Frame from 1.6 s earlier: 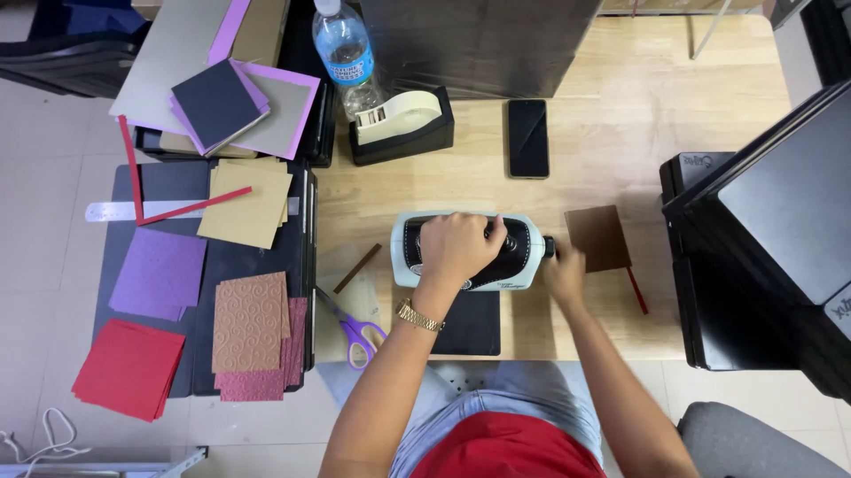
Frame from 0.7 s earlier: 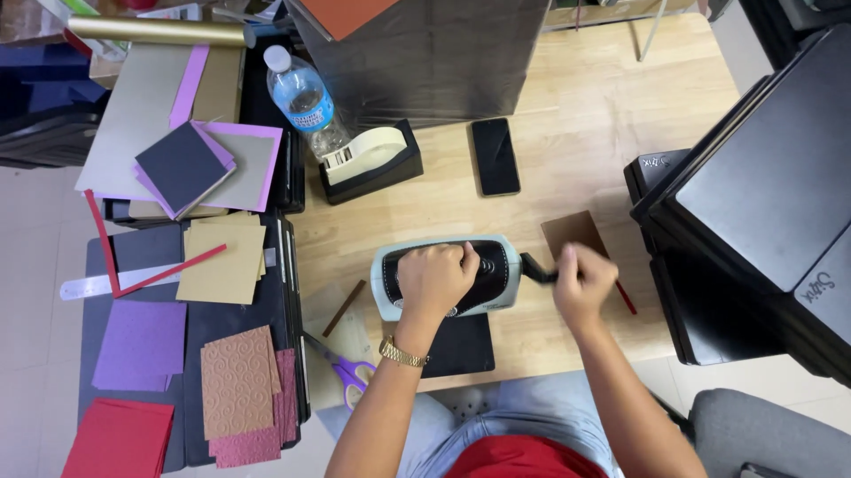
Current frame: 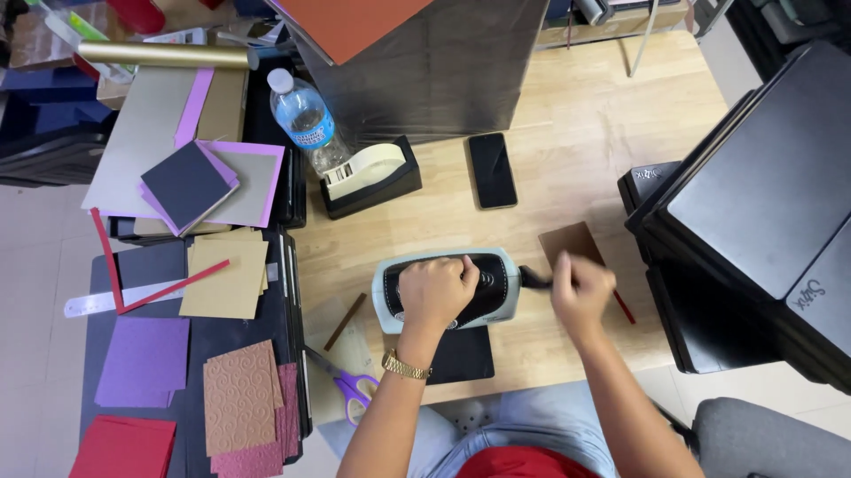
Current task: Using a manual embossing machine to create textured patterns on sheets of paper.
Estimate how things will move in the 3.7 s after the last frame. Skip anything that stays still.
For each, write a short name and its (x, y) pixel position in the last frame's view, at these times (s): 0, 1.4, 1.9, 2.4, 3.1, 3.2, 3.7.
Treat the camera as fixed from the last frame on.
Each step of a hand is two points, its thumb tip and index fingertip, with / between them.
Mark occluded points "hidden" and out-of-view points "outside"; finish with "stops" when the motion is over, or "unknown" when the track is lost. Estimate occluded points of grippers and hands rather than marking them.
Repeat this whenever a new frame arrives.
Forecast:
right hand: (565, 257)/(558, 288) (556, 213)/(553, 240) (571, 286)/(567, 315) (555, 321)/(554, 348) (575, 284)/(566, 309) (573, 250)/(564, 280) (574, 291)/(569, 323)

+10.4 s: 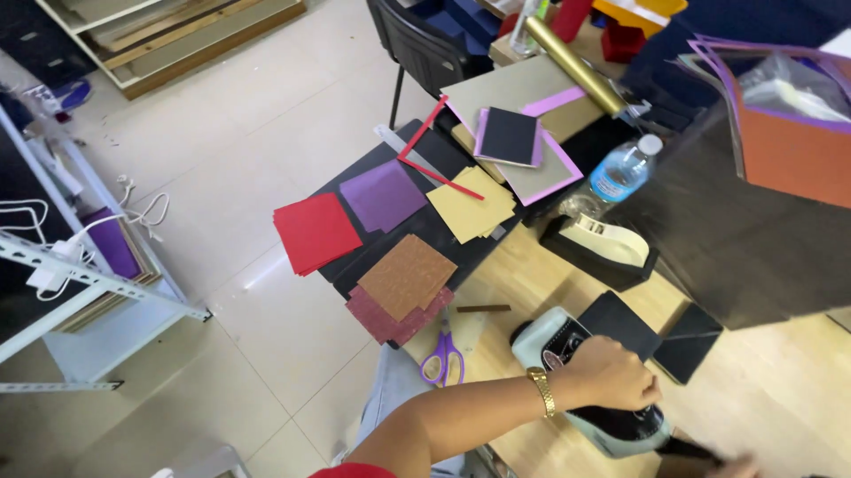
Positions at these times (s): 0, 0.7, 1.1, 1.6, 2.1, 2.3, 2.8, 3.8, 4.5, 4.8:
mint and black embossing machine: (592, 385) (580, 383) (591, 386) (581, 402) (588, 370) (607, 347) (605, 339) stops
black cutting plate: (620, 327) (620, 327) (620, 327) (625, 347) outside outside (565, 452) outside (615, 459) (615, 459)
black cutting plate: hidden hidden hidden hidden hidden hidden (564, 443) (600, 417) stops
translucent embossing folder: hidden hidden hidden hidden hidden hidden hidden (527, 414) (536, 425) (549, 435)
left hand: (653, 378)/(630, 386) (640, 383)/(621, 387) (644, 385)/(621, 391) (628, 431)/(596, 422) (651, 366)/(609, 369) (671, 336)/(630, 338) (531, 423)/(547, 395) (526, 425)/(517, 413) (522, 373)/(564, 409) (521, 384)/(576, 426)

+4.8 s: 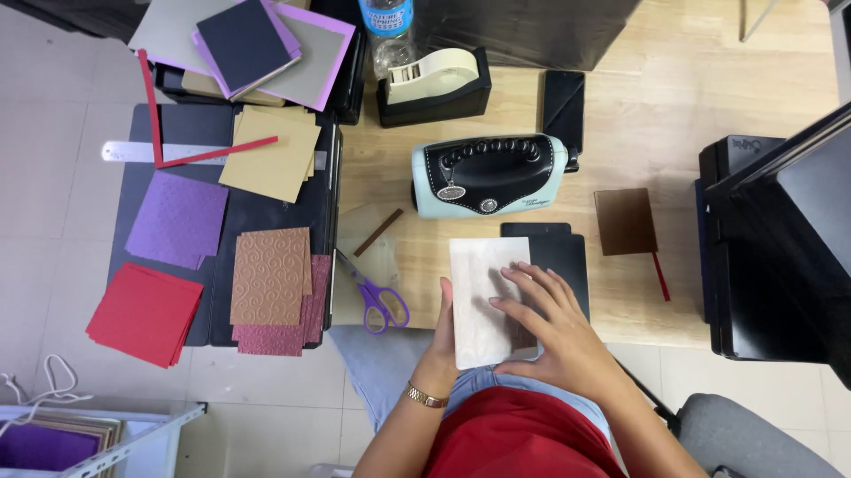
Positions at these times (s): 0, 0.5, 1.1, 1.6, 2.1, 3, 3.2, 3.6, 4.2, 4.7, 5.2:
translucent embossing folder: (492, 301) (534, 291) (600, 282) (569, 262) (519, 301) (505, 297) (502, 296) (485, 297) (483, 297) (480, 297) (468, 292)
brown paper square: hidden (486, 304) (544, 318) (262, 283) (258, 290) stops
brown paper square: (625, 220) (625, 220) (625, 220) (625, 220) (625, 220) (662, 218) (665, 215) (658, 226) (652, 229) (636, 222) (617, 209)
left hand: (443, 278)/(513, 269) (468, 267)/(515, 268) (536, 310)/(525, 280) (239, 279)/(208, 257) (477, 309)/(467, 265) (477, 285)/(488, 288) (473, 286)/(484, 288) (453, 288)/(467, 290) (453, 289)/(466, 289) (448, 290)/(462, 291) (433, 286)/(450, 282)
right hand: (492, 374)/(491, 303) (584, 338)/(621, 288) (638, 274)/(629, 276) (622, 253)/(617, 253) (570, 275)/(565, 278) (637, 223)/(677, 220) (628, 212)/(672, 199) (643, 192)/(642, 192) (632, 200)/(629, 200) (626, 212)/(658, 194) (641, 211)/(644, 205)

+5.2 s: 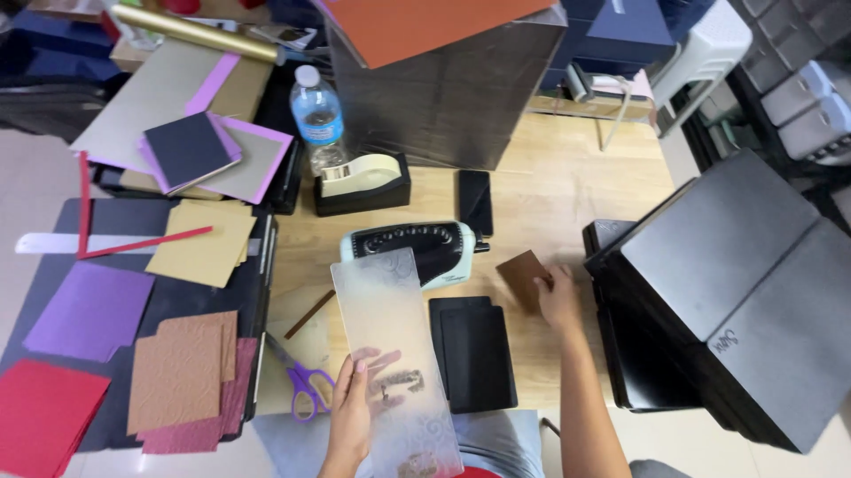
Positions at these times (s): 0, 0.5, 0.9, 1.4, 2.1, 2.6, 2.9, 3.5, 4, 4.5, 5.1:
black cutting plate: (477, 357) (477, 357) (477, 357) (477, 357) (477, 357) (477, 357) (477, 357) (459, 353) (458, 363) (414, 365) (462, 369)
translucent embossing folder: (395, 364) (407, 317) (426, 313) (439, 323) (433, 391) (443, 375) (461, 385) (498, 349) (511, 335) (473, 351) hidden
brown paper square: (527, 280) (423, 376) (427, 376) (430, 393) (427, 391) (438, 378) (460, 387) (497, 350) (511, 337) (473, 353) hidden
left hand: (361, 360)/(378, 355) (361, 324)/(385, 316) (407, 353)/(406, 319) (414, 360)/(406, 317) (401, 361)/(406, 323) (424, 376)/(429, 378) (448, 378)/(446, 376) (454, 375)/(433, 332) (449, 383)/(421, 363) (411, 374)/(394, 358) (449, 380)/(421, 340)
right hand: (544, 281)/(546, 276) (450, 364)/(464, 334) (455, 367)/(456, 337) (496, 308)/(483, 280) (458, 351)/(456, 332) (466, 347)/(478, 322) (479, 396)/(479, 381) (514, 359)/(516, 345) (522, 350)/(526, 336) (492, 361)/(506, 338) (480, 364)/(501, 344)

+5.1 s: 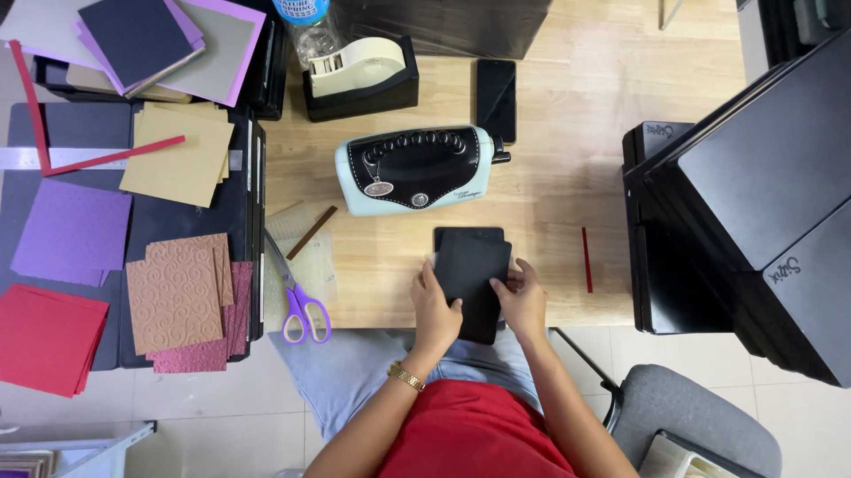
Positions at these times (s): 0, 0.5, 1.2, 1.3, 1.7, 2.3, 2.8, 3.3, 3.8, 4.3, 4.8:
black cutting plate: (472, 288) (480, 282) (464, 284) (465, 285) (466, 285) (450, 287) (484, 279) (569, 278) (548, 273) (531, 273) (531, 273)
black cutting plate: (468, 236) (481, 261) (457, 280) (458, 281) (457, 287) (436, 283) (414, 279) (427, 284) (402, 284) (415, 284) (422, 285)
translucent embossing folder: hidden hidden hidden hidden hidden hidden (441, 281) (461, 293) (433, 290) (444, 294) (448, 295)
brown paper square: hidden hidden hidden hidden hidden hidden hidden (462, 297) (433, 294) (444, 296) (448, 299)
left hand: (458, 299)/(429, 259) (453, 290)/(436, 267) (453, 289)/(427, 276) (453, 286)/(427, 279) (444, 288)/(428, 280) (459, 306)/(415, 272) (424, 284)/(423, 263) (430, 281)/(419, 257) (401, 280)/(393, 263) (410, 282)/(404, 261) (398, 278)/(410, 258)
right hand: (492, 282)/(515, 262) (487, 288)/(509, 258) (464, 286)/(483, 270) (465, 285)/(482, 273) (462, 284)/(481, 278) (459, 296)/(482, 269) (509, 283)/(508, 284) (588, 273)/(564, 285) (571, 269)/(586, 262) (462, 356)/(466, 295) (461, 356)/(469, 292)

